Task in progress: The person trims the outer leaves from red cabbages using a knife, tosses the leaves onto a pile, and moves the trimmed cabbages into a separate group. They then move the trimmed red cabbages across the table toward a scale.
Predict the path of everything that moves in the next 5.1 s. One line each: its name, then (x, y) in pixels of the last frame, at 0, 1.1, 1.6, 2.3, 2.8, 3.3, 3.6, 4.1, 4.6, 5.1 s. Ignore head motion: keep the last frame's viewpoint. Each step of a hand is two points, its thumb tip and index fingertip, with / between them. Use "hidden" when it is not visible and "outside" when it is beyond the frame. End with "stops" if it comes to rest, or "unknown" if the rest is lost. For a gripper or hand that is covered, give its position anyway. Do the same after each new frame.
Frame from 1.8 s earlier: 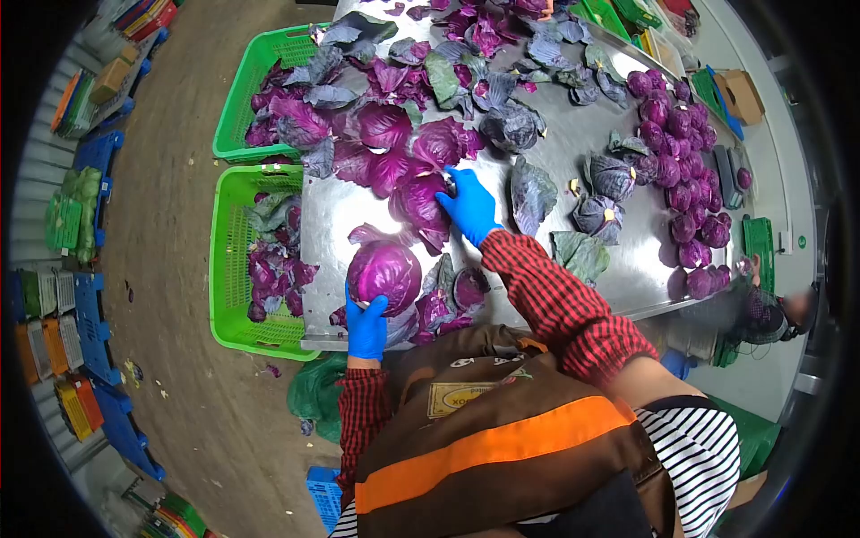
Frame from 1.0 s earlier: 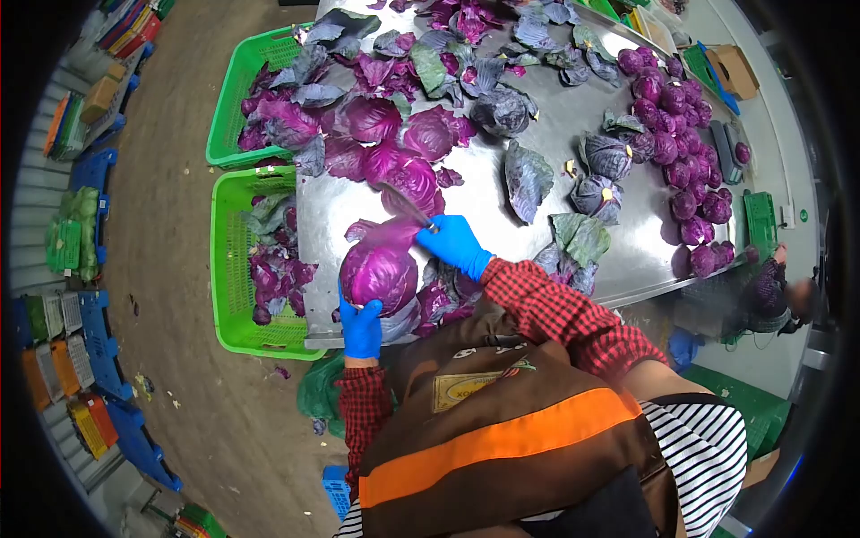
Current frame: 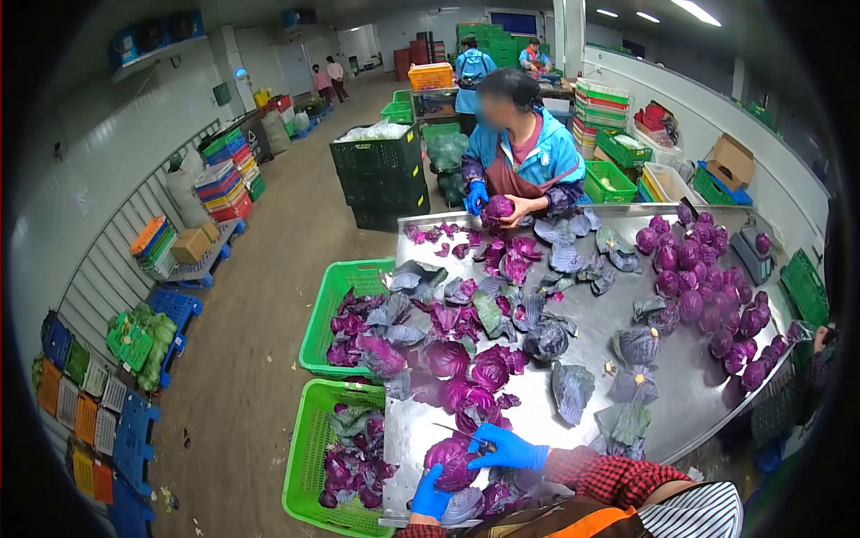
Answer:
large red cabbage: (451, 464) (454, 453) (430, 453) (435, 481) (436, 466) (428, 476) (420, 473) (436, 469) (432, 454) (587, 447)
curved knife: (466, 436) (482, 444) (481, 428) (484, 410) (464, 445) (483, 447) (485, 429) (463, 450) (521, 428) hidden
left hand: (438, 466)/(446, 455) (433, 451)/(445, 445) (407, 459)/(428, 444) (388, 470)/(419, 454) (401, 468)/(422, 451) (402, 474)/(423, 456) (403, 473)/(422, 455) (403, 469)/(430, 454) (405, 462)/(427, 446) (562, 454)/(561, 439)
right hand: (472, 465)/(473, 451) (488, 467)/(485, 461) (470, 456)/(478, 440) (490, 438)/(487, 435) (458, 476)/(472, 463) (485, 470)/(481, 467) (480, 458)/(476, 440) (465, 469)/(460, 457) (512, 449)/(506, 444) (615, 433)/(589, 438)

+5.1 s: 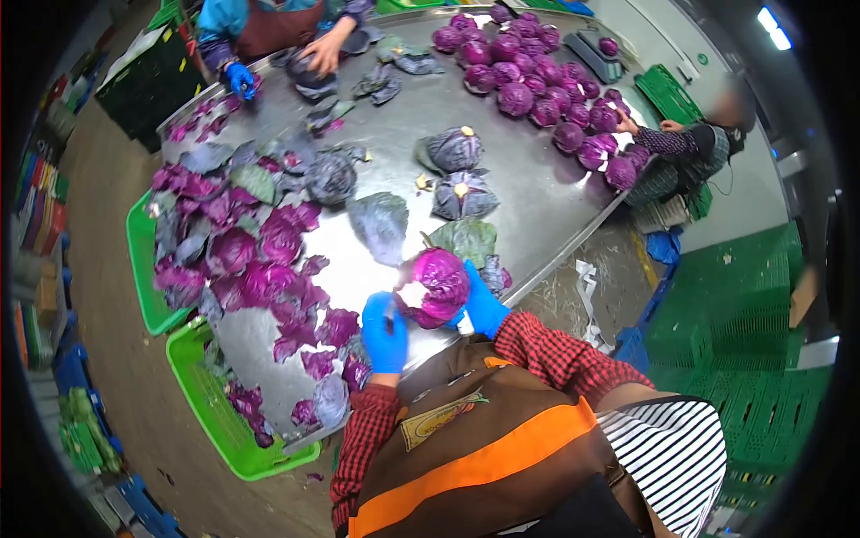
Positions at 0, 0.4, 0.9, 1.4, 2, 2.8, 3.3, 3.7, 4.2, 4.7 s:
large red cabbage: (434, 286) (543, 242) (590, 187) (506, 101) stops
small red cabbage: (462, 196) (462, 196) (462, 196) (462, 196) (393, 287) (383, 297) (383, 314) (370, 336) (356, 346) (354, 371)
curved knife: hidden hidden hidden (587, 147) (467, 226) (413, 294) (403, 290) (363, 299) (342, 313) (300, 245)
grey-green leaf with purple base: hidden hidden hidden hidden hidden hidden hidden (365, 299) (342, 311) (300, 297)
left hand: (399, 312)/(387, 295) (490, 278)/(485, 243) (286, 302)/(261, 291) (426, 225)/(398, 222) (406, 290)/(368, 272) (409, 303)/(357, 283) (406, 323)/(354, 301) (337, 375)/(301, 367) (358, 347)/(320, 338) (361, 393)/(314, 382)
right hand: (454, 267)/(425, 281) (566, 244)/(535, 232) (606, 202)/(585, 206) (581, 138)/(571, 144) (472, 246)/(469, 244) (416, 297)/(419, 292) (415, 294)/(414, 287) (384, 310)/(372, 291) (359, 322)/(354, 304) (301, 262)/(312, 254)

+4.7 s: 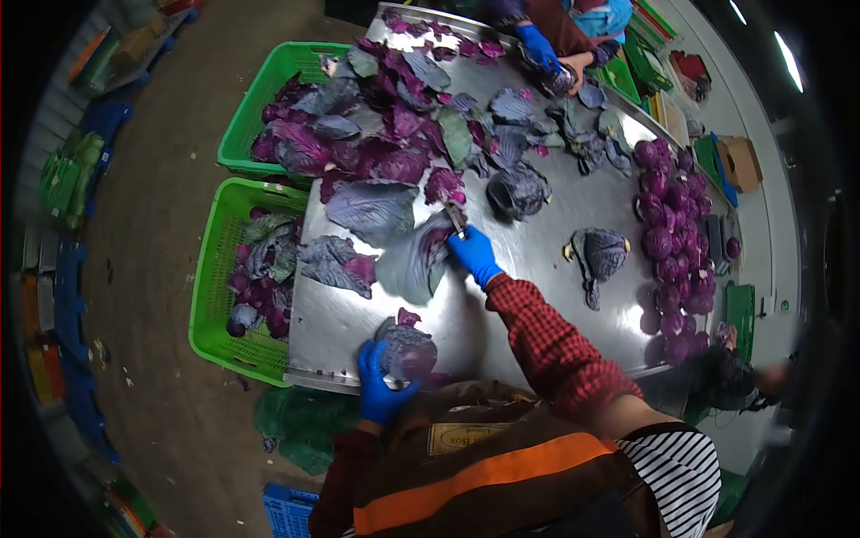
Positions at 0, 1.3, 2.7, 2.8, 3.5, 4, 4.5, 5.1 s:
small red cabbage: (406, 352) (398, 330) (403, 329) (407, 331) (371, 309) (403, 320) (411, 323) (421, 323)
curved knife: (456, 221) (435, 316) (460, 324) (454, 346) (530, 289) (453, 318) (434, 319) (438, 313)
torn purple cabbage leaf: hidden hidden hidden hidden (502, 301) (560, 273) stops
left hand: (418, 382)/(382, 343) (409, 332)/(386, 315) (412, 353)/(382, 321) (428, 352)/(393, 320) (351, 318)/(398, 309) (428, 337)/(390, 301) (440, 341)/(398, 307) (447, 341)/(413, 308)
right hand: (448, 235)/(455, 235) (447, 327)/(440, 311) (455, 345)/(456, 332) (445, 355)/(447, 345) (507, 303)/(502, 294) (463, 323)/(459, 310) (448, 336)/(450, 317) (453, 330)/(458, 311)

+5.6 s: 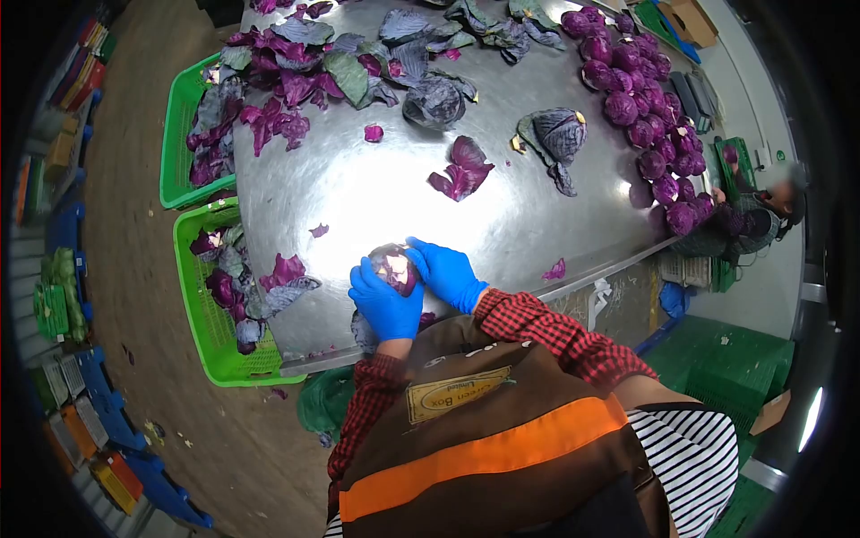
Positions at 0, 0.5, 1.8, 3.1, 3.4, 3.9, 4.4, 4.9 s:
small red cabbage: (394, 269) (393, 268) (390, 268) (390, 281) (379, 280) (385, 259) (383, 263) (383, 266)
curved knife: (400, 252) (402, 246) (399, 255) (425, 238) (407, 257) (393, 246) (381, 247) (401, 235)
left hand: (417, 281)/(367, 258) (416, 278)/(367, 255) (414, 278)/(365, 248) (405, 297)/(365, 260) (397, 276)/(345, 274) (410, 264)/(367, 240) (408, 266)/(365, 245) (409, 275)/(358, 253)
right hand: (409, 255)/(409, 239) (401, 251)/(402, 242) (417, 265)/(416, 249) (414, 247)/(424, 238) (403, 272)/(413, 264) (417, 259)/(413, 237) (402, 259)/(400, 230) (404, 244)/(413, 239)

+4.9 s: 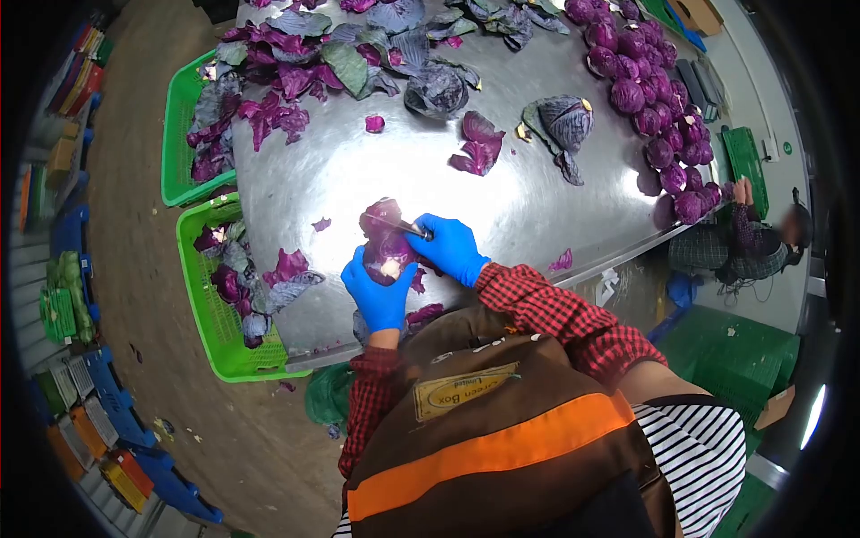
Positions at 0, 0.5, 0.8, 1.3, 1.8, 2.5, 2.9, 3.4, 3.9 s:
curved knife: (404, 227) (417, 245) (419, 242) (430, 243) (413, 218) (384, 222) (399, 209) (397, 224) (398, 212)
left hand: (413, 269)/(361, 247) (418, 259)/(358, 230) (415, 256)/(361, 230) (416, 253)/(363, 225) (414, 259)/(364, 229) (419, 253)/(362, 229) (415, 261)/(361, 228) (416, 261)/(364, 223) (419, 258)/(369, 224)
right hand: (408, 237)/(416, 232) (436, 256)/(439, 250) (438, 252)/(445, 249) (450, 249)/(460, 250) (404, 238)/(417, 218) (410, 233)/(416, 228) (405, 230)/(396, 190) (396, 235)/(388, 222) (395, 232)/(402, 220)

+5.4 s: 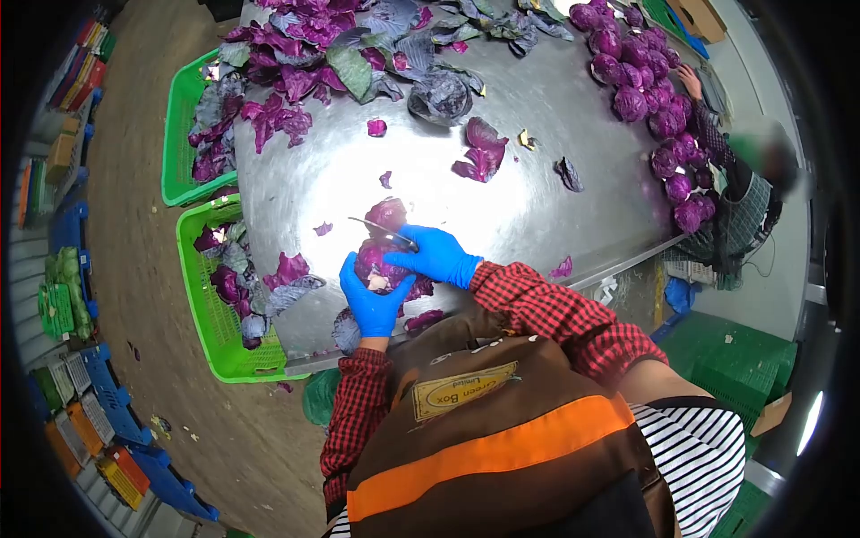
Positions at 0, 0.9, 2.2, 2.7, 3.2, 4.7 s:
small red cabbage: (382, 266) (357, 273) (333, 282) (333, 284) (383, 277) (391, 280)
curved knife: (387, 233) (372, 248) (355, 251) (446, 233) (384, 240) (393, 227)
left hand: (409, 277)/(352, 254) (378, 287)/(330, 262) (323, 298)/(317, 260) (299, 296)/(334, 265) (388, 292)/(350, 285) (417, 292)/(361, 275)
right hand: (387, 261)/(396, 243) (380, 280)/(385, 256) (370, 302)/(351, 248) (448, 260)/(450, 226) (393, 285)/(392, 253) (405, 238)/(408, 230)

